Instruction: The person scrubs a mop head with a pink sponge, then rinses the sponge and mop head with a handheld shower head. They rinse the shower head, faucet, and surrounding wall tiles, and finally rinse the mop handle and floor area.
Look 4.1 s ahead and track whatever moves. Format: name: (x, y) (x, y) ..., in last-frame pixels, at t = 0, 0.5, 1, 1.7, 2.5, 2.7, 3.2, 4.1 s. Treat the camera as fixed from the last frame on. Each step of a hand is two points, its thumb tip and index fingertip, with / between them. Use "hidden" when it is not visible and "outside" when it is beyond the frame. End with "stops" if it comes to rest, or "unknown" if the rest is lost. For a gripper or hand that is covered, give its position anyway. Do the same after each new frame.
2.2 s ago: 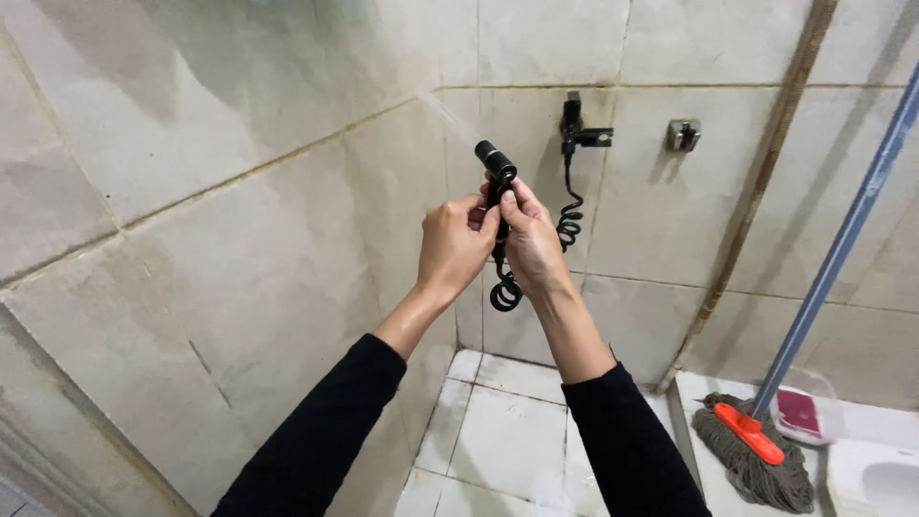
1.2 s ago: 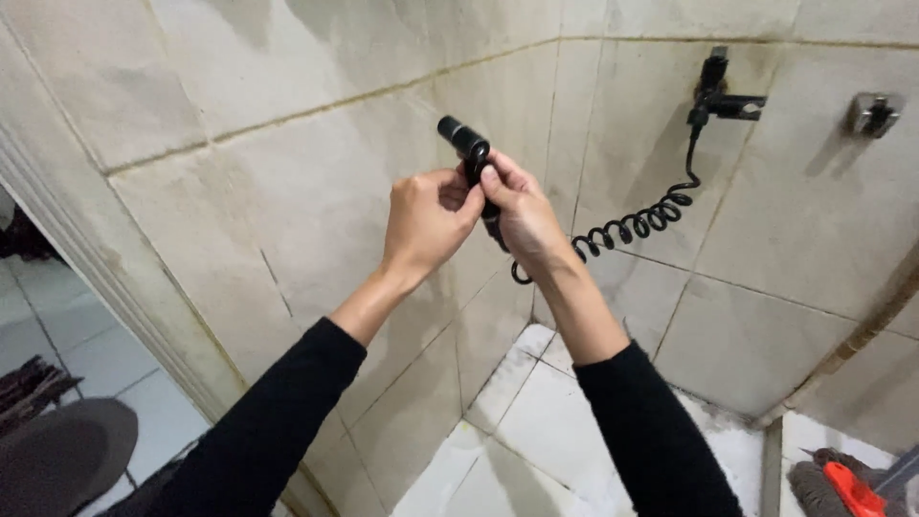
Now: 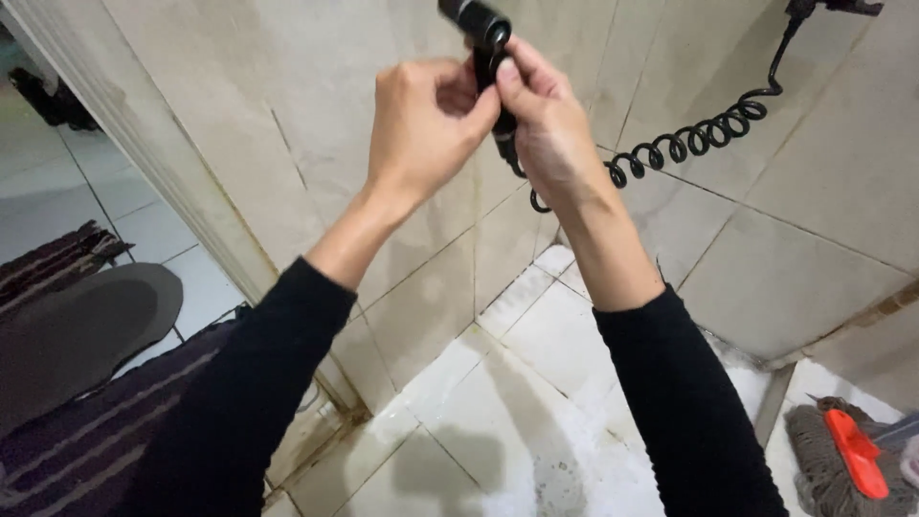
black handheld shower head with coiled hose: (487, 46) (459, 118) (423, 185) (403, 225) (485, 206) (541, 173) (633, 173) (431, 313)
left hand: (501, 81)/(477, 118) (481, 153)/(469, 163) (446, 212)/(435, 218) (429, 245)/(423, 254) (492, 230)/(495, 230) (543, 198)/(544, 200) (632, 201)/(624, 207) (447, 330)/(447, 330)
right hand: (496, 63)/(474, 32) (472, 128)/(453, 101) (435, 194)/(416, 168) (410, 227)/(394, 205) (491, 212)/(481, 188) (543, 184)/(536, 158) (635, 183)/(631, 163) (440, 315)/(429, 298)

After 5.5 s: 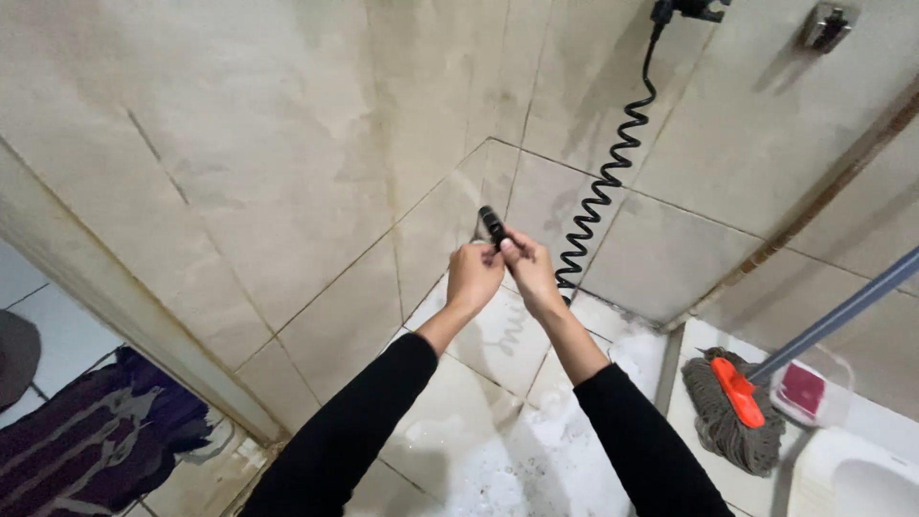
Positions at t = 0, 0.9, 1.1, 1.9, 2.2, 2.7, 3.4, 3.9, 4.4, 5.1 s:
black handheld shower head with coiled hose: (495, 234) (419, 320) (390, 349) (449, 290) (475, 248) (502, 187) (534, 191) (567, 207) (593, 220) (608, 217)
left hand: (500, 252)/(504, 261) (435, 333)/(439, 339) (414, 359)/(422, 369) (467, 299)/(469, 296) (489, 267)/(487, 264) (514, 209)/(512, 195) (534, 191)/(542, 172) (563, 206)/(581, 209) (590, 214)/(604, 222) (595, 220)/(611, 227)
right hand: (498, 237)/(494, 222) (425, 327)/(412, 313) (400, 354)/(387, 343) (456, 292)/(448, 281) (482, 251)/(477, 243) (501, 189)/(498, 182) (535, 181)/(549, 188) (573, 204)/(569, 212) (603, 217)/(598, 217) (653, 220)/(638, 222)

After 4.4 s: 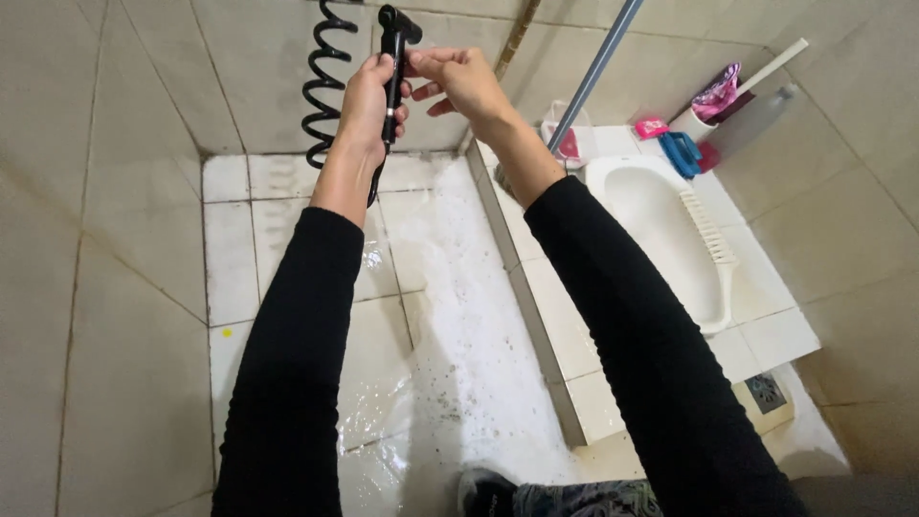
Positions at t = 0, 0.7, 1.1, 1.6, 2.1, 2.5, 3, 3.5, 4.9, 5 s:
black handheld shower head with coiled hose: (393, 65) (414, 53) (410, 52) outside outside outside outside outside hidden hidden
mop with blue handle and orange-gray head: (592, 78) (592, 78) (592, 78) (592, 78) (592, 78) (592, 78) (592, 78) outside outside outside
left hand: (386, 57)/(408, 61) (403, 64)/(421, 65) (402, 69)/(413, 58) outside outside outside outside outside unknown
right hand: (410, 55)/(397, 57) (448, 36)/(429, 46) (426, 39)/(412, 21) outside outside outside outside outside unknown

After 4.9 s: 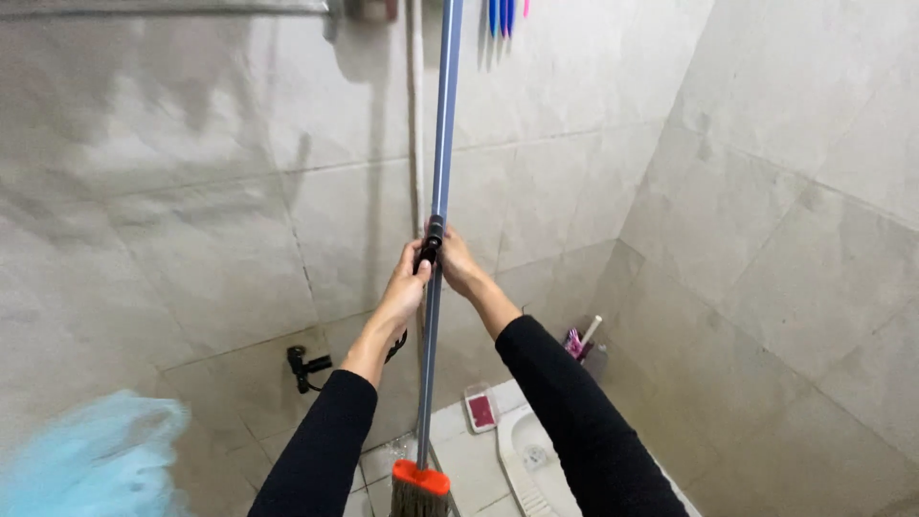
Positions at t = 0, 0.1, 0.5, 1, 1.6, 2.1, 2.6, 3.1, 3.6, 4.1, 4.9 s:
black handheld shower head with coiled hose: (431, 244) (422, 241) (389, 244) (351, 284) (265, 320) (192, 327) (164, 294) (133, 262) (110, 261) (117, 284) (90, 285)
mop with blue handle and orange-gray head: (434, 287) (425, 290) (393, 299) (373, 318) (295, 323) (227, 315) (217, 301) (193, 259) (158, 236) (176, 248) (140, 244)
left hand: (426, 262)/(429, 240) (416, 259)/(420, 239) (384, 264)/(386, 241) (349, 303)/(350, 279) (268, 336)/(259, 314) (198, 347)/(187, 327) (169, 312)/(158, 289) (143, 284)/(133, 261) (119, 286)/(110, 261) (122, 304)/(115, 284) (102, 296)/(81, 300)
right hand: (428, 220)/(427, 233) (423, 228)/(422, 237) (375, 228)/(379, 234) (350, 306)/(347, 302) (280, 347)/(284, 340) (234, 370)/(242, 377) (180, 313)/(195, 286) (123, 220)/(144, 234) (102, 211)/(125, 227) (136, 218)/(148, 204) (81, 230)/(112, 205)

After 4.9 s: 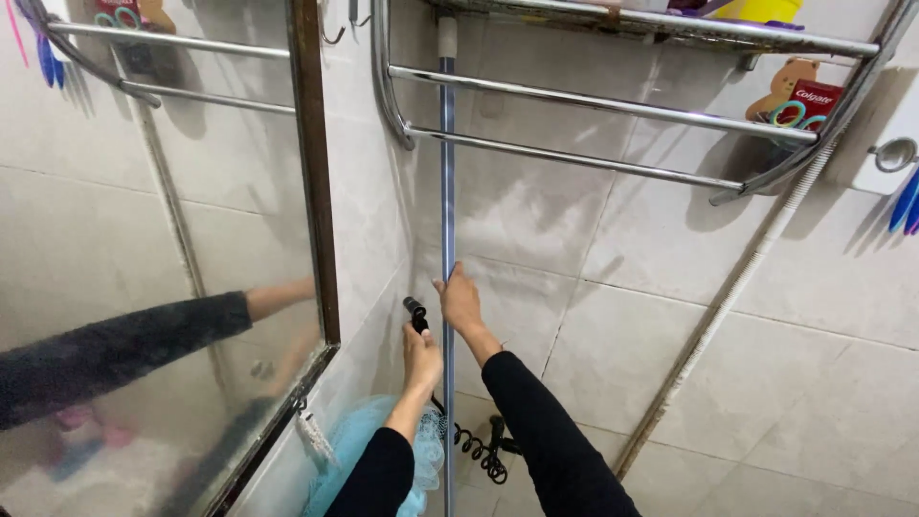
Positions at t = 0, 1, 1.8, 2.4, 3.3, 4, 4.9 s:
black handheld shower head with coiled hose: (418, 317) (438, 282) (483, 306) (449, 393) (460, 374) (451, 371) (455, 350)
mop with blue handle and orange-gray head: (448, 294) (442, 310) (466, 318) (428, 284) (443, 319) stops
left hand: (423, 330)/(406, 323) (445, 295)/(445, 293) (477, 340)/(455, 318) (444, 311)/(418, 286) (456, 287)/(445, 280) (446, 288)/(438, 294) (446, 269)/(433, 271)
right hand: (435, 281)/(454, 267) (424, 294)/(431, 294) (432, 316)/(472, 310) (425, 410)/(430, 386) (435, 368)/(437, 384) (423, 363)/(424, 382) (432, 348)/(437, 356)

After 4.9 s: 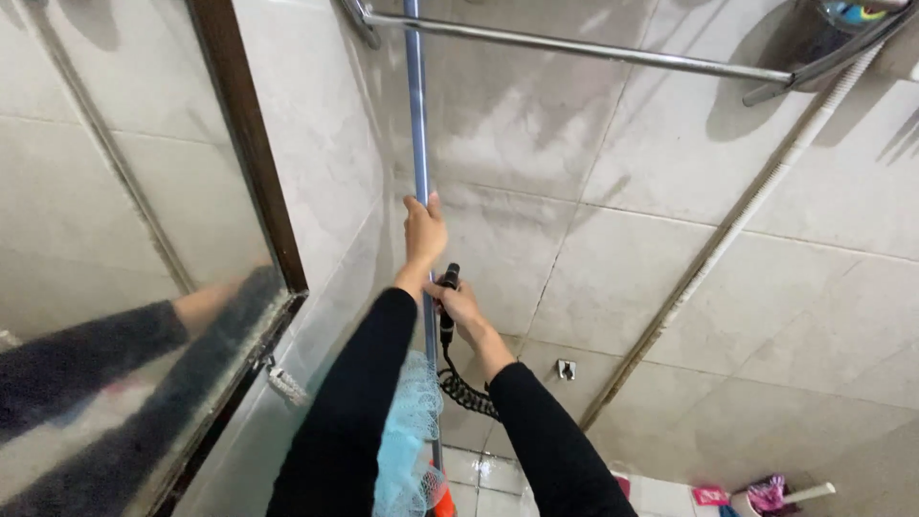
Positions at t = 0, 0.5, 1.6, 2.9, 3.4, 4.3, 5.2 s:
black handheld shower head with coiled hose: (448, 284) (454, 263) (520, 308) (586, 429) (671, 432) (584, 497) (533, 475)
mop with blue handle and orange-gray head: (425, 251) (435, 262) (414, 243) (437, 304) stops
left hand: (433, 197)/(419, 201) (444, 231)/(421, 225) (408, 238)/(384, 227) (571, 382)/(563, 387) (646, 480)/(652, 458) outside (523, 504)/(531, 502)
right hand: (422, 283)/(429, 291) (432, 267)/(435, 279) (503, 301)/(503, 311) (562, 422)/(568, 448) (660, 427)/(660, 439) (574, 494)/(569, 509) (525, 472)/(520, 484)

